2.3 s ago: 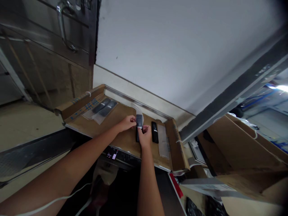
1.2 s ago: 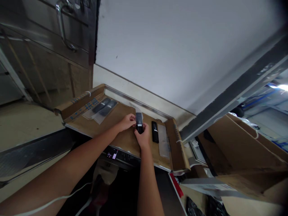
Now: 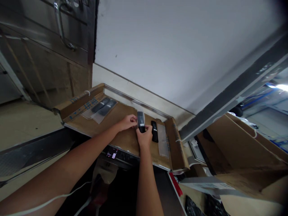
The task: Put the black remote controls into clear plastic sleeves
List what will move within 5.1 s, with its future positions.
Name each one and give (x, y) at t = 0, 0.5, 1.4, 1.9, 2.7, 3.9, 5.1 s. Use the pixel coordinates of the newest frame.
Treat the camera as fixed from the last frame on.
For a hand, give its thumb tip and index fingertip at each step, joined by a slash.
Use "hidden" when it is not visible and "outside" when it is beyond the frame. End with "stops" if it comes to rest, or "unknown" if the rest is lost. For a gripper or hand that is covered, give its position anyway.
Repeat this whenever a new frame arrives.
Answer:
black remote control: (141, 122) (138, 122) (138, 122) (133, 123) (132, 122) (134, 121) (134, 117)
clear plastic sleeve: (140, 113) (135, 112) (135, 112) (131, 113) (131, 115) (135, 114) (134, 115)
left hand: (138, 124)/(137, 120) (139, 120)/(137, 121) (139, 118)/(135, 120) (136, 117)/(134, 119) (134, 112)/(133, 116) (137, 118)/(136, 118) (136, 115)/(133, 116)
right hand: (138, 128)/(145, 127) (136, 128)/(142, 129) (136, 128)/(142, 129) (130, 132)/(137, 128) (131, 129)/(138, 132) (130, 134)/(135, 124) (135, 129)/(139, 126)

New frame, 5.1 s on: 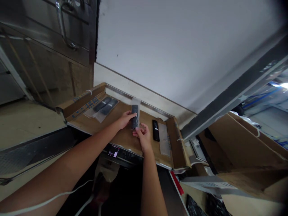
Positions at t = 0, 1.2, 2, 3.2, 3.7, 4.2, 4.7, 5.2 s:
black remote control: (135, 116) (133, 115) (131, 115) (129, 113) (130, 115) (128, 113) stops
clear plastic sleeve: (135, 114) (134, 117) (135, 118) (133, 117) (133, 120) (132, 117) stops
left hand: (138, 114)/(134, 115) (134, 110)/(133, 113) (132, 110)/(132, 112) (131, 108)/(130, 111) (133, 110)/(133, 112) (129, 108)/(130, 110) stops
right hand: (136, 128)/(141, 125) (147, 127)/(147, 130) (148, 128)/(148, 129) (148, 128)/(149, 129) (141, 127)/(140, 129) (141, 129)/(142, 128) (143, 129)/(141, 129) (144, 129)/(142, 132)

